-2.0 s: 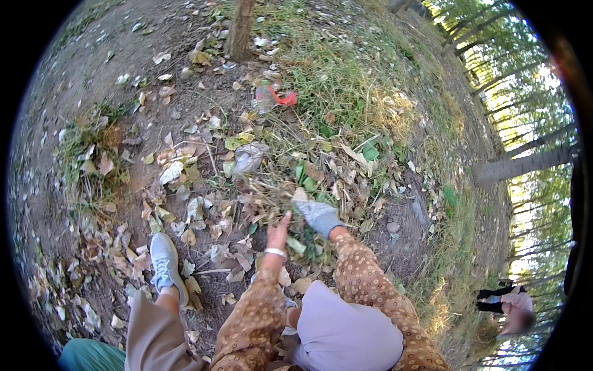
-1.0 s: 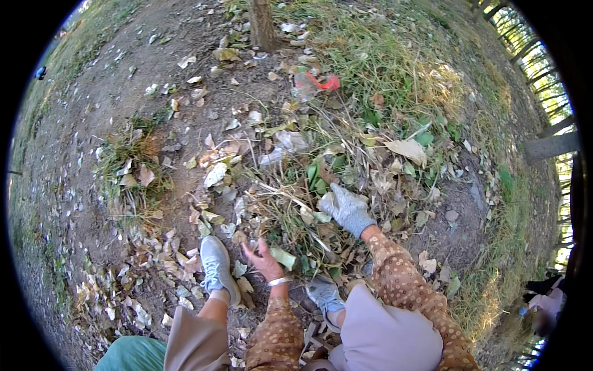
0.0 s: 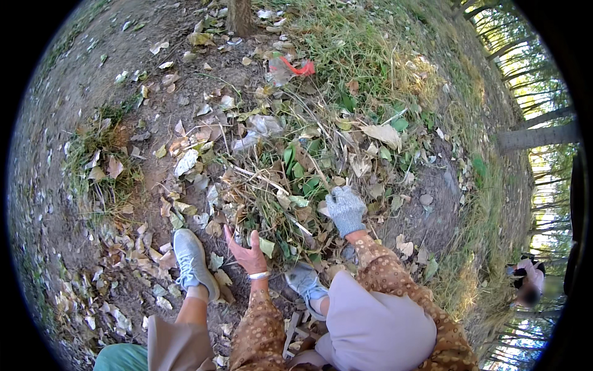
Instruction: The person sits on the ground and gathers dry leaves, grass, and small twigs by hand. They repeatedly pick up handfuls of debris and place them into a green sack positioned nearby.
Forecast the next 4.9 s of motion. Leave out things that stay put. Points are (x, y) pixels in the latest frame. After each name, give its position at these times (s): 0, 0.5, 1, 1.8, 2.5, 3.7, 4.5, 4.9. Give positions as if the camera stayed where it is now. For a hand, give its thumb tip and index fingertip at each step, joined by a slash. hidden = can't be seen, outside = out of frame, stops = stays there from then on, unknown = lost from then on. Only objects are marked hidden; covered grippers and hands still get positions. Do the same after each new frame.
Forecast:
bunch of grass, dry leaves and twigs: (276, 206) (268, 197) (259, 195) (255, 197) (260, 192) (238, 199) stops
left hand: (253, 231)/(225, 227) (262, 219)/(238, 216) (267, 219)/(246, 213) (264, 216)/(233, 225) (263, 219)/(240, 228) (254, 225)/(219, 234) (255, 228)/(223, 235) (253, 230)/(222, 236)
right hand: (330, 198)/(335, 195) (291, 195)/(299, 179) (284, 209)/(280, 198) (333, 153)/(356, 137) (274, 204)/(281, 179) (275, 220)/(273, 192) (253, 122)/(253, 118) (244, 219)/(244, 184)

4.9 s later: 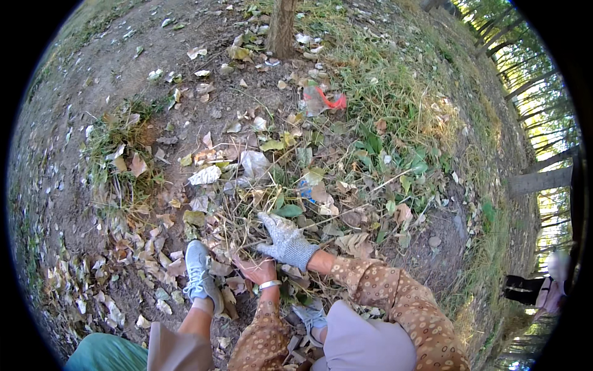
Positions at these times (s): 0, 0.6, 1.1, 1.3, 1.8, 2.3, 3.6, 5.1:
bunch of grass, dry leaves and twigs: (255, 223) (266, 225) (260, 224) (254, 223) (249, 220) (256, 221) (284, 219) (291, 204)
left hand: (266, 253)/(234, 254) (275, 245)/(238, 248) (266, 245)/(235, 250) (264, 245)/(233, 251) (254, 252)/(227, 260) (264, 251)/(239, 256) (267, 235)/(244, 230) (209, 267)/(199, 261)
right hand: (261, 243)/(266, 209) (281, 249)/(278, 232) (331, 203)/(360, 190) (322, 208)/(334, 198) (279, 218)/(289, 202) (352, 193)/(357, 191) (305, 246)/(304, 214) (290, 247)/(307, 214)

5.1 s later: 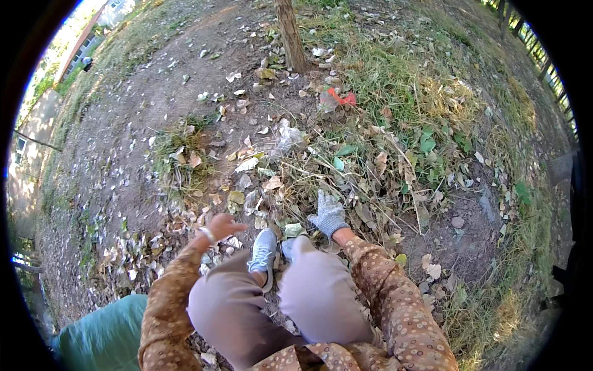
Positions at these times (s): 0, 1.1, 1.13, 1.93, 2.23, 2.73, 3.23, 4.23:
bunch of grass, dry leaves and twigs: (310, 181) (312, 184) (314, 183) (296, 199) (294, 204) (296, 194) (295, 201) (273, 190)
left hand: (243, 226)/(237, 224) (293, 207)/(289, 205) (296, 205)/(293, 204) (269, 208)/(267, 208) (272, 218)/(272, 212) (279, 215)/(281, 204) (277, 204)/(276, 206) (276, 197)/(277, 196)
right hand: (310, 217)/(324, 190) (312, 210)/(327, 190) (311, 211)/(323, 192) (354, 196)/(361, 181) (331, 178)/(337, 168) (318, 201)/(323, 197) (333, 183)/(343, 173) (282, 204)/(281, 198)

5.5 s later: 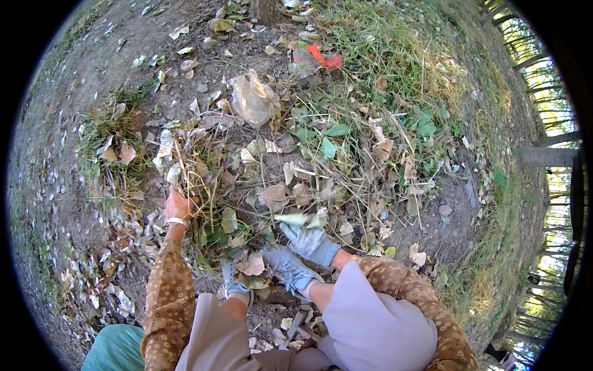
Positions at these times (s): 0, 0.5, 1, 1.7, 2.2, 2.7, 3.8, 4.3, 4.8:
bunch of grass, dry leaves and twigs: (208, 195) (205, 197) (208, 187) (197, 188) (204, 192) (203, 182) (204, 187) (205, 178) (210, 189)
translucent plastic bag: (254, 99) (254, 99) (254, 99) (254, 99) (254, 99) (253, 109) (336, 91) (326, 153) (329, 157)
left hand: (196, 199)/(174, 189) (198, 201)/(176, 192) (199, 200)/(178, 193) (193, 203)/(178, 191) (203, 201)/(174, 194) (202, 203)/(176, 195) (199, 205)/(170, 201) (210, 205)/(170, 189) (204, 204)/(168, 193)
right hand: (292, 242)/(284, 222) (290, 223)/(280, 198) (295, 167)/(300, 156) (200, 210)/(205, 202) (223, 185)/(230, 157) (250, 136)/(243, 116) (246, 140)/(252, 130) (210, 222)/(215, 214) (305, 195)/(333, 160)

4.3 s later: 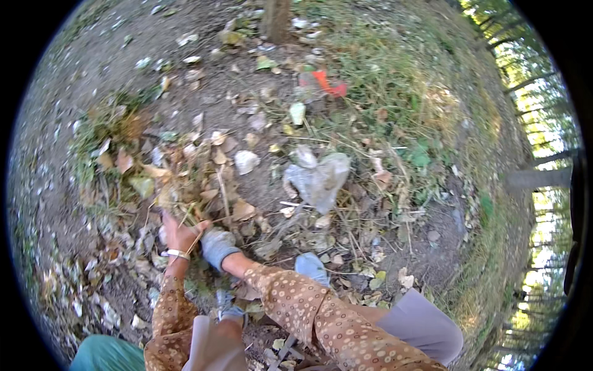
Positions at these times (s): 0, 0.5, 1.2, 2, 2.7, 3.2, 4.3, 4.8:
bunch of grass, dry leaves and twigs: (196, 199) (200, 210) (193, 212) (203, 211) (200, 211) (202, 212) (194, 178) (185, 181)
translucent plastic bag: (318, 181) (320, 185) (327, 145) (268, 193) (280, 195) (280, 195) (230, 181) (205, 182)
left hand: (202, 228)/(161, 208) (194, 226)/(157, 211) (192, 229)/(157, 214) (189, 228)/(153, 214) (187, 227)/(151, 214) (186, 228)/(151, 215) (187, 215)/(176, 199) (193, 211)/(166, 196)
right hand: (200, 244)/(205, 236) (296, 221)/(325, 187) (328, 197)/(332, 192) (260, 217)/(280, 200) (305, 198)/(327, 181) (293, 208)/(314, 190) (220, 218)/(227, 202) (203, 221)/(205, 207)

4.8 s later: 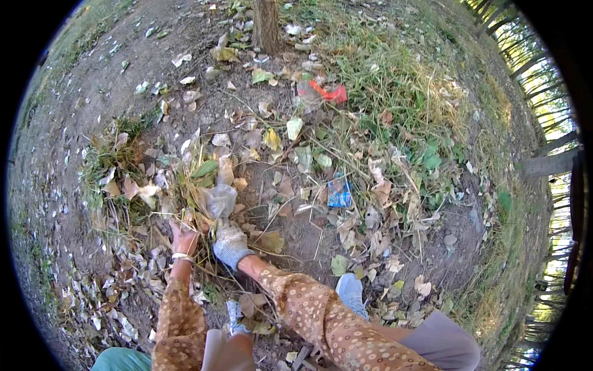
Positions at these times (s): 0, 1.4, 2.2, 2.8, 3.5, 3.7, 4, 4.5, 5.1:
bunch of grass, dry leaves and twigs: (199, 197) (212, 202) (216, 203) (212, 206) (214, 205) (208, 206) (211, 207) (211, 204) (223, 199)
translucent plastic bag: (219, 198) (231, 198) stops
left hand: (207, 227)/(182, 212) (213, 222)/(175, 211) (205, 219)/(175, 210) (212, 226)/(176, 211) (177, 244)/(165, 220) (163, 244)/(156, 227) (155, 221)/(162, 217) (159, 218)/(164, 211) (188, 215)/(183, 212)
right hand: (218, 236)/(220, 222) (331, 183)/(336, 167) (333, 210)/(361, 177) (379, 186)/(388, 180) (244, 233)/(267, 211) (297, 219)/(313, 203) (313, 189)/(336, 179) (328, 167)/(354, 147) (262, 202)/(286, 182)

